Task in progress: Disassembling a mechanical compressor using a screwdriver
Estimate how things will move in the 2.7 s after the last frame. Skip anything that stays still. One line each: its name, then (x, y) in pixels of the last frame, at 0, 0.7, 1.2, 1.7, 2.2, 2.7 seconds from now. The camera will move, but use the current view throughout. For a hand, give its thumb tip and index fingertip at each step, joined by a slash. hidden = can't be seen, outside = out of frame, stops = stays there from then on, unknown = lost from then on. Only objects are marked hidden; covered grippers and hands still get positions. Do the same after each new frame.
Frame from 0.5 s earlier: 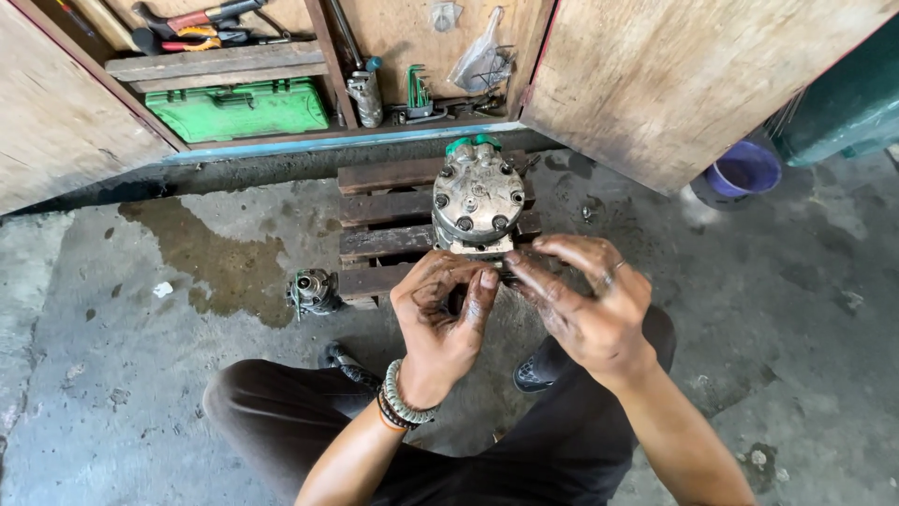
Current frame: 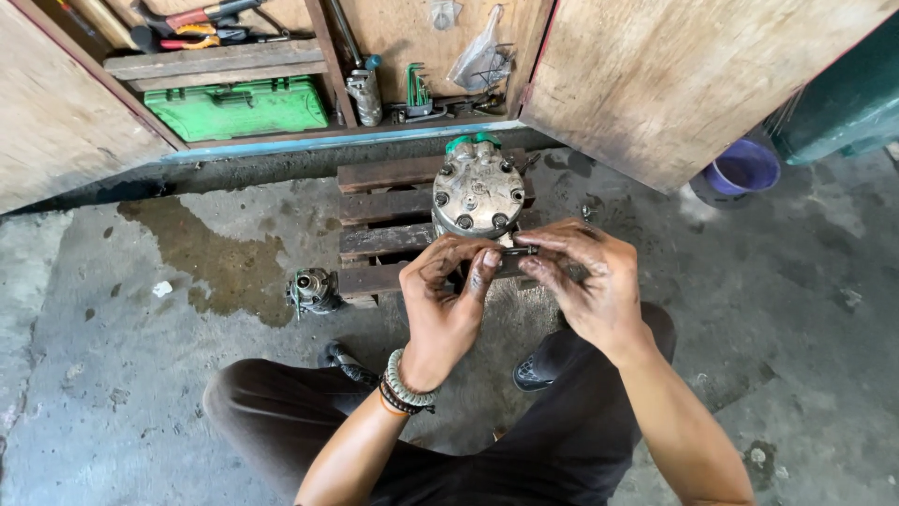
small dark metal socket bit: (517, 250) (520, 186) (516, 192) (508, 198) (536, 179) (559, 164)
left hand: (494, 248)/(499, 256) (489, 193)/(485, 188) (488, 195)/(472, 198) (489, 197)/(468, 197) (478, 189)/(470, 193) (487, 189)/(477, 181)
right hand: (522, 263)/(519, 240) (539, 186)/(531, 173) (529, 195)/(526, 186) (520, 189)/(533, 183) (529, 189)/(534, 184) (541, 162)/(559, 177)

